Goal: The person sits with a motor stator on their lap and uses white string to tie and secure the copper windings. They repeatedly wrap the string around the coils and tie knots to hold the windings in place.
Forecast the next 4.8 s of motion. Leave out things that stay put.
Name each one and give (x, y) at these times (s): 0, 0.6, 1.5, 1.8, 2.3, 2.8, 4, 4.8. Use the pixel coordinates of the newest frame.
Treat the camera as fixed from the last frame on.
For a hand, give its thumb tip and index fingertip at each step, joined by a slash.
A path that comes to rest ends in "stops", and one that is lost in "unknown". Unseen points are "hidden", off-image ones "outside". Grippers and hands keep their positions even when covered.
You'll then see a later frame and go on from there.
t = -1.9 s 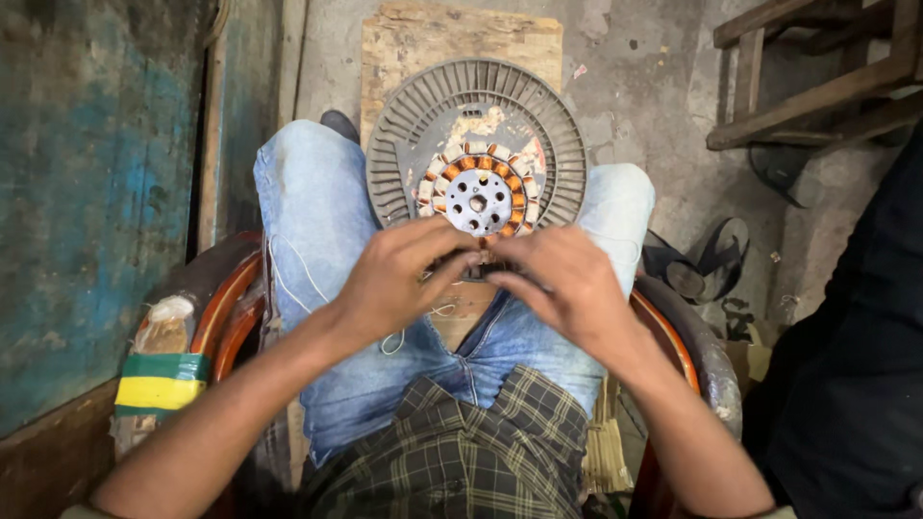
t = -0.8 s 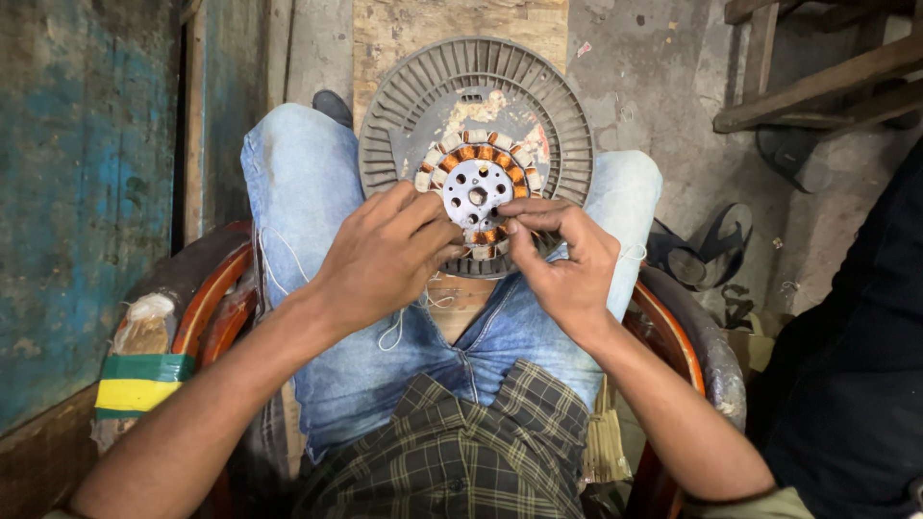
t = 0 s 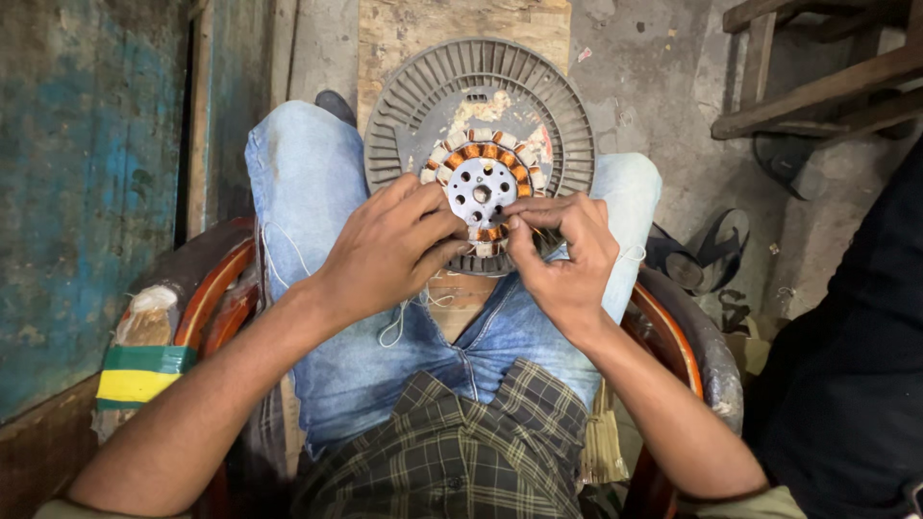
left hand: (462, 252)/(455, 234) (463, 253)/(453, 236) (463, 251)/(453, 235) (465, 252)/(452, 234) (476, 254)/(472, 209) (477, 240)/(461, 234) (461, 218)/(448, 210) (458, 253)/(453, 236)
right hand: (515, 220)/(523, 224) (508, 221)/(510, 209) (502, 222)/(505, 219) (491, 207)/(493, 201) (502, 222)/(507, 221) (504, 267)/(514, 257) (504, 224)/(510, 223) (502, 213)/(509, 210)

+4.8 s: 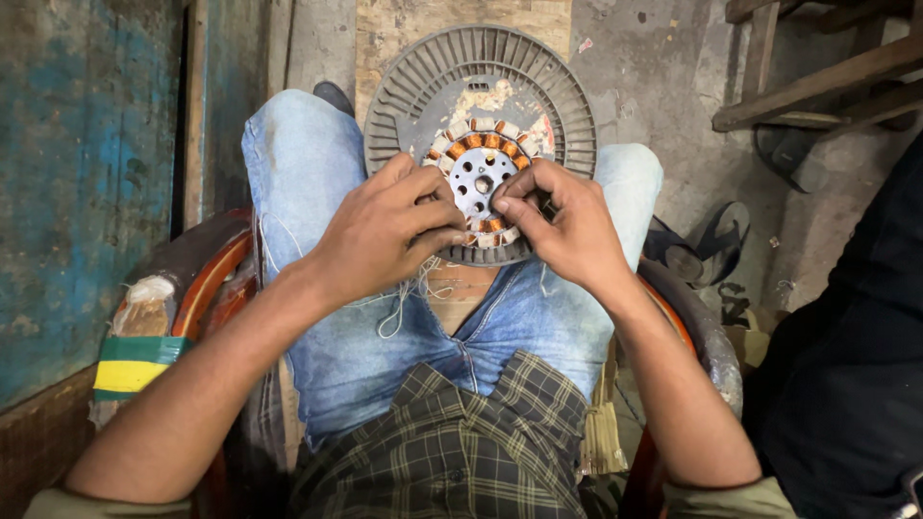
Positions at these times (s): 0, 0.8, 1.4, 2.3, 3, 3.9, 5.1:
white string: (407, 293) (407, 296) (406, 302) (388, 282) (427, 283) (438, 294) (439, 292)
left hand: (459, 244)/(454, 227) (463, 235)/(456, 222) (465, 241)/(464, 220) (494, 326)/(484, 316) (472, 359)/(472, 366) (460, 471)/(459, 472) (498, 474)/(500, 465)
right hand: (503, 204)/(510, 201) (494, 203)/(502, 201) (488, 216)/(490, 212) (513, 256)/(513, 218) (460, 470)/(437, 445) (477, 499)/(452, 466) (494, 346)/(482, 317)

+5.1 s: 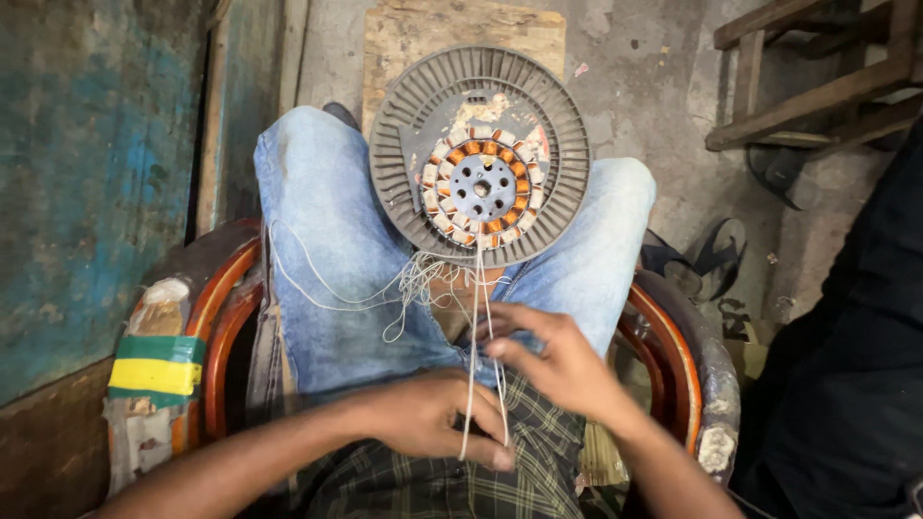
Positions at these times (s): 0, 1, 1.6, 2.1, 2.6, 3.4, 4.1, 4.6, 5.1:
white string: (440, 293) (442, 294) (442, 287) (453, 306) (461, 307) (471, 314) (475, 324) (473, 319) (495, 343)
left hand: (500, 469)/(501, 462) (498, 446)/(513, 454) (471, 326)/(497, 354) (509, 442)/(500, 438) (501, 432)/(509, 437) (511, 456)/(515, 452) (511, 463)/(503, 456) (498, 385)/(501, 408) (475, 338)/(503, 349)
right hand: (493, 344)/(481, 317) (518, 323)/(520, 292) outside (496, 322)/(482, 313) (505, 341)/(502, 343) (496, 314)/(480, 304) (495, 318)/(480, 290) (509, 392)/(511, 398) outside/(561, 508)

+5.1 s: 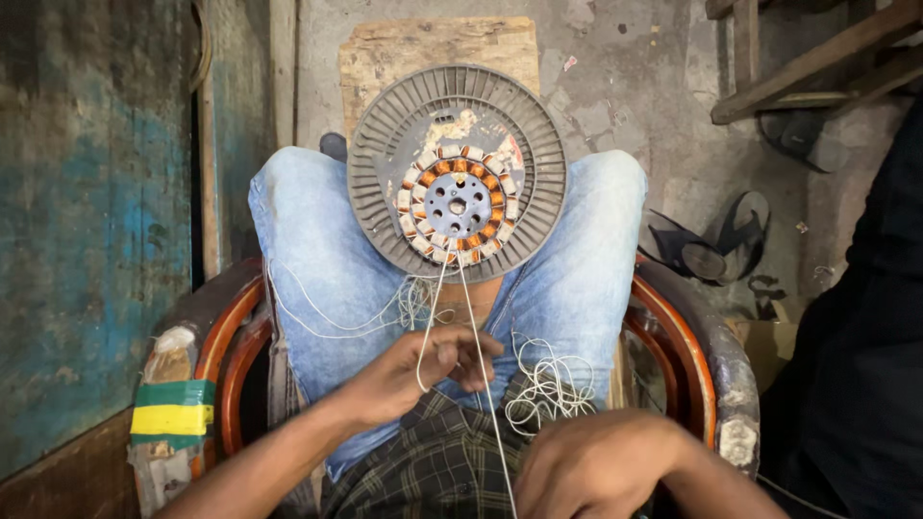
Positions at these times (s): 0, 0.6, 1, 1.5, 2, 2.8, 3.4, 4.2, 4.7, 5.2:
white string: (483, 360) (483, 341) (526, 394) (519, 374) (519, 364) (540, 410) (535, 410) (541, 412) (514, 359) (530, 383)
left hand: (462, 358)/(496, 365) (484, 393)/(512, 389) (500, 475)/(507, 470) (485, 396)/(504, 410) (488, 413)/(512, 402) (505, 462)/(526, 442) (500, 485)/(501, 478) (500, 461)/(512, 452) (487, 405)/(493, 411) (486, 386)/(508, 388)
right hand: outside (536, 445)/(525, 449) (491, 330)/(476, 327) (533, 478)/(529, 481) (547, 477)/(546, 473) (515, 354)/(496, 358) (486, 355)/(469, 352) (498, 377)/(485, 374) (514, 424)/(514, 420) (560, 518)/(558, 507)

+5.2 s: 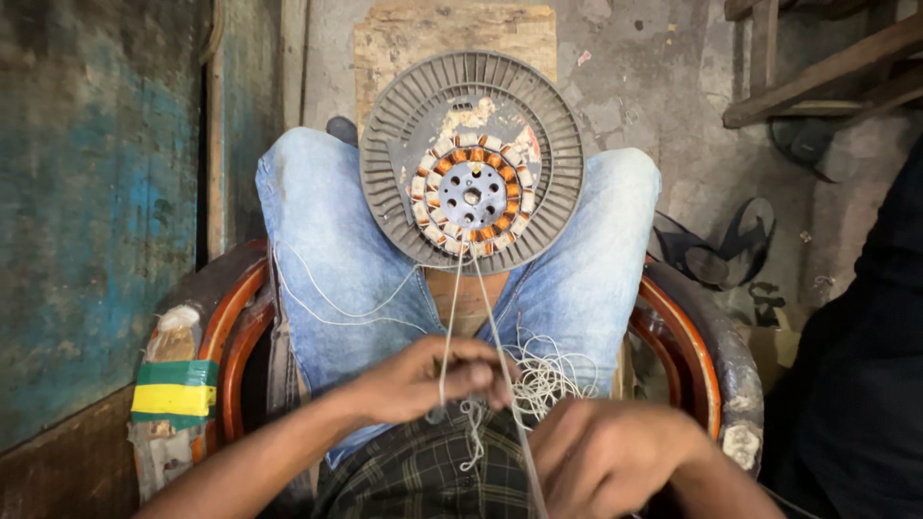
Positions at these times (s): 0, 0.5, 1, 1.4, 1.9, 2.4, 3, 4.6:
white string: (537, 382) (550, 417) (550, 412) (551, 412) (548, 410) (541, 385) (549, 406) (550, 410)
left hand: (492, 383)/(513, 386) (506, 486)/(511, 482) (493, 382)/(505, 397) (511, 449)/(513, 441) (500, 440)/(502, 441) (481, 371)/(508, 362) (506, 435)/(514, 411) (466, 297)/(445, 259)
right hand: outside/(561, 508) (498, 351)/(483, 338) (508, 370)/(504, 366) (516, 358)/(501, 352) (507, 365)/(506, 358) outside (519, 343)/(510, 339) outside

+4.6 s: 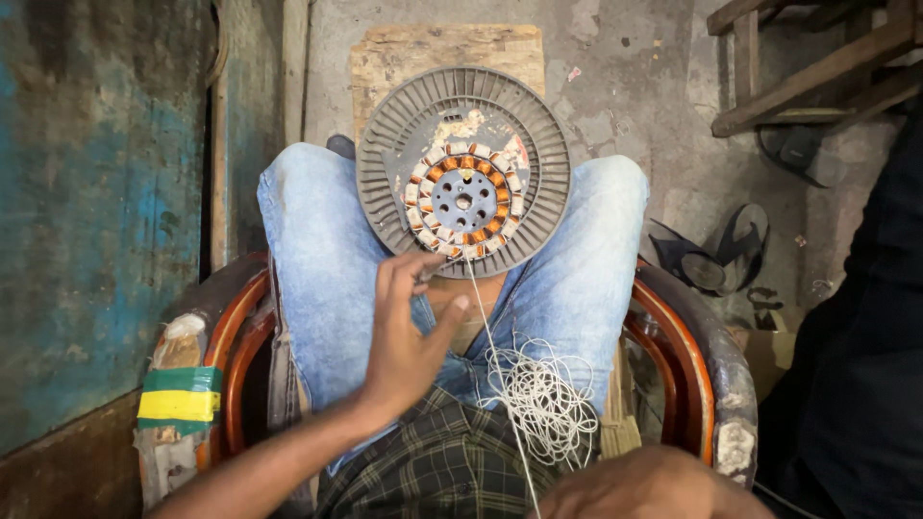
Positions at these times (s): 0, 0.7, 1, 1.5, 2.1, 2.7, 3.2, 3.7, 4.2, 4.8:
motor stator with copper windings: (463, 202) (463, 202) (463, 202) (460, 204) (459, 205) (461, 204) (462, 205) (463, 206) (464, 219) (464, 221)
white string: (542, 407) (541, 409) (541, 425) (539, 407) (535, 401) (542, 425) (544, 431) (544, 429) (542, 429) (544, 438)
left hand: (459, 300)/(439, 263) (521, 496)/(522, 487) (483, 403)/(465, 391) (453, 280)/(457, 230) (443, 275)/(461, 241) (446, 271)/(462, 237) (443, 264)/(457, 228) (448, 273)/(456, 232) (432, 281)/(450, 245) (440, 292)/(457, 260)
right hand: outside (491, 325)/(476, 316) (487, 335)/(470, 329) (464, 283)/(447, 277) (456, 310)/(442, 310) (486, 370)/(458, 346) (469, 381)/(450, 360) (473, 383)/(448, 365) (450, 394)/(432, 373) (438, 402)/(429, 385)

